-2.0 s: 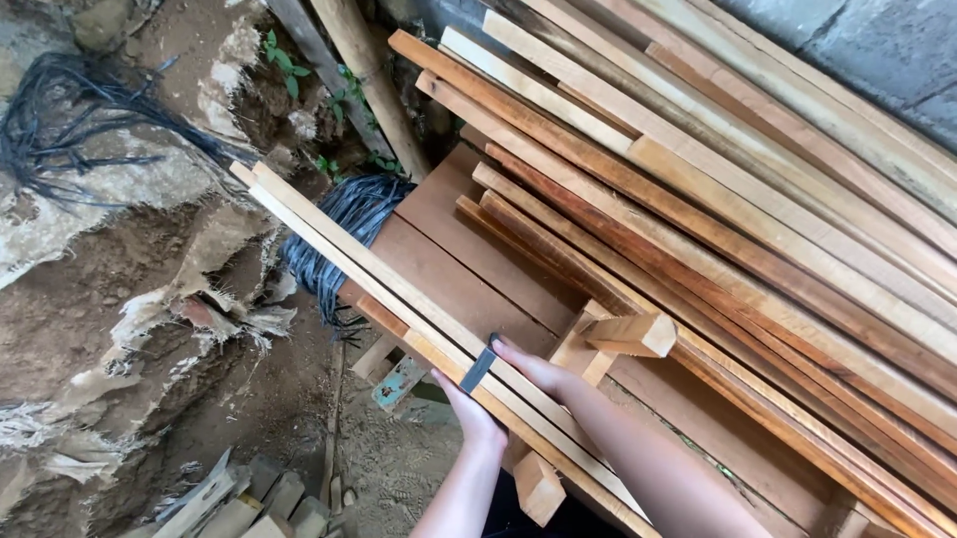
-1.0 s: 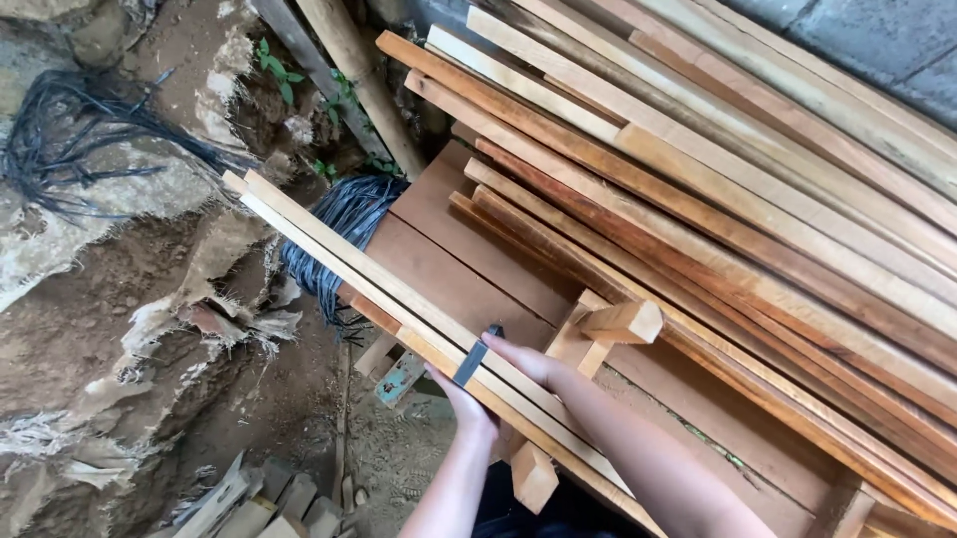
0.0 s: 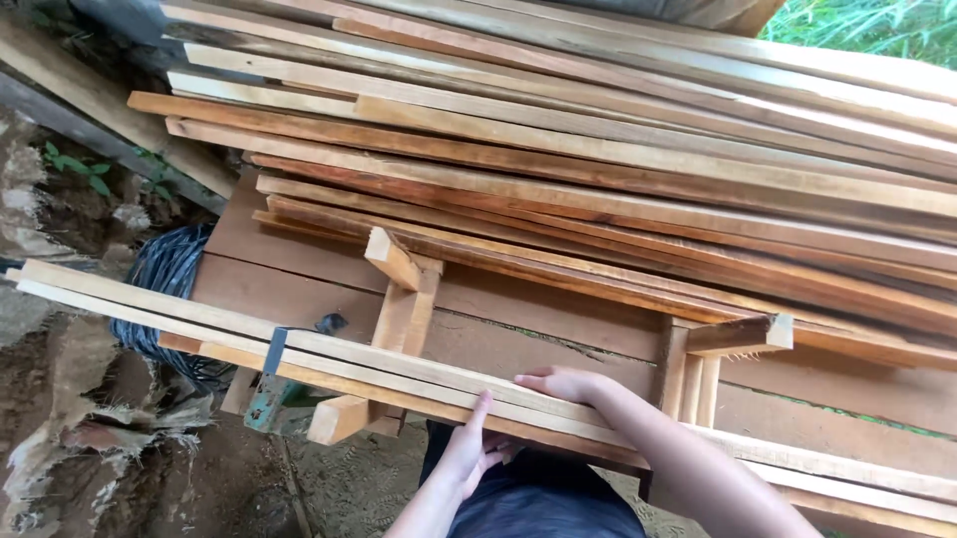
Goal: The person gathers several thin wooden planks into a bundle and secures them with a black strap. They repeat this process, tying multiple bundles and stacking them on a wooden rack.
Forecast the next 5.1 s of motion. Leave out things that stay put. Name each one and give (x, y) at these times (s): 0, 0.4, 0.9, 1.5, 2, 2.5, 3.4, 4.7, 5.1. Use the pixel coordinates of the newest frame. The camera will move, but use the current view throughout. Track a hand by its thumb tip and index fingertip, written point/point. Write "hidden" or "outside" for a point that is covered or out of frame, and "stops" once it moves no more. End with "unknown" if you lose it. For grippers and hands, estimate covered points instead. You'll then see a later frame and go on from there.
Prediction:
bundle of light wooden planks tied with black straps: (467, 400) (471, 405) (476, 403) (488, 367) (489, 372) (485, 373) (522, 403) (497, 376) (490, 369)
left hand: (483, 399)/(500, 409) (485, 402)/(499, 410) (496, 408)/(497, 413) (494, 389)/(503, 390) (492, 399)/(507, 400) (547, 443)/(541, 455) (698, 405)/(646, 401) (541, 415)/(574, 392) (567, 442)/(574, 389)
right hand: (515, 380)/(520, 384) (505, 379)/(527, 394) (500, 377)/(505, 406) (511, 355)/(549, 354) (510, 362)/(541, 366) (581, 410)/(573, 405) (701, 454)/(657, 434) (553, 353)/(592, 365) (550, 359)/(583, 368)

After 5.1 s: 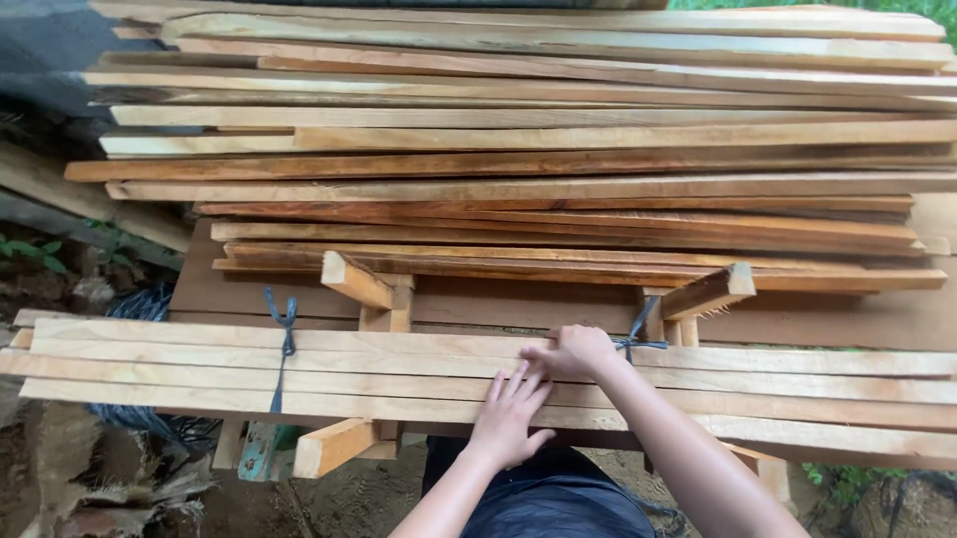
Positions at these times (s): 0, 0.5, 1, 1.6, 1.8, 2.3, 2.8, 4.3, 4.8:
bundle of light wooden planks tied with black straps: (461, 380) (451, 380) (384, 384) (370, 390) (368, 390) (422, 392) (431, 391) (431, 383) (441, 384)
left hand: (550, 435)/(548, 382) (328, 364)/(312, 341) (245, 398)/(243, 418) (262, 413)/(295, 394) (265, 412)/(296, 395) (324, 463)/(342, 456) (410, 423)/(423, 424) (366, 420)/(395, 406) (370, 420)/(399, 408)
right hand: (521, 357)/(557, 358) (360, 367)/(364, 335) (274, 370)/(322, 359) (276, 375)/(314, 362) (275, 376)/(310, 364) (352, 373)/(350, 339) (509, 380)/(533, 345) (584, 392)/(591, 371) (567, 387)/(580, 360)

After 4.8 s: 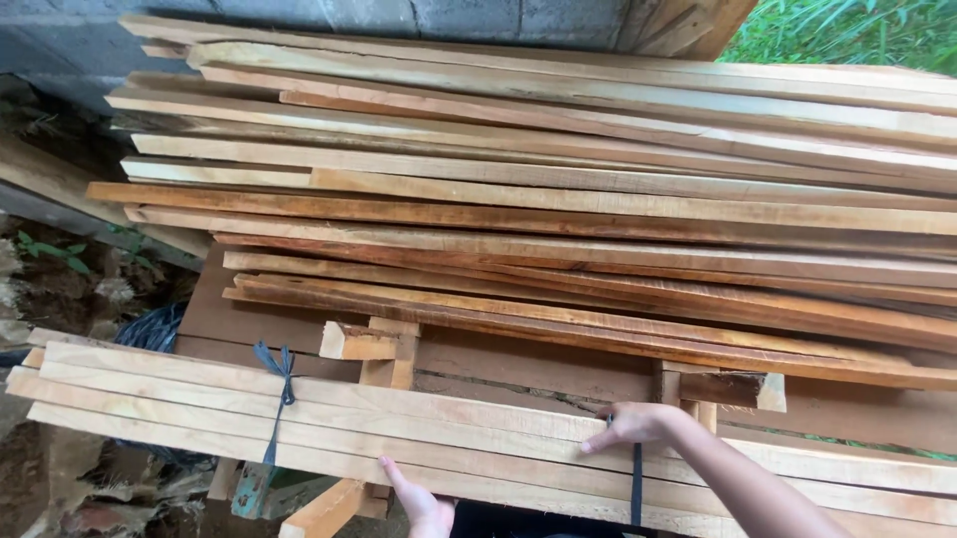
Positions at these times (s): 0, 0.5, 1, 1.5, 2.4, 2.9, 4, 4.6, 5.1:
bundle of light wooden planks tied with black straps: (456, 445) (457, 453) (461, 453) (457, 479) outside outside outside outside outside
left hand: (380, 463)/(410, 447) (382, 465)/(410, 453) (387, 462)/(410, 452) (370, 468)/(394, 452) outside outside outside outside outside
right hand: (587, 451)/(601, 416) (568, 459)/(587, 415) (538, 453)/(565, 415) (550, 459)/(585, 405) outside outside outside outside outside

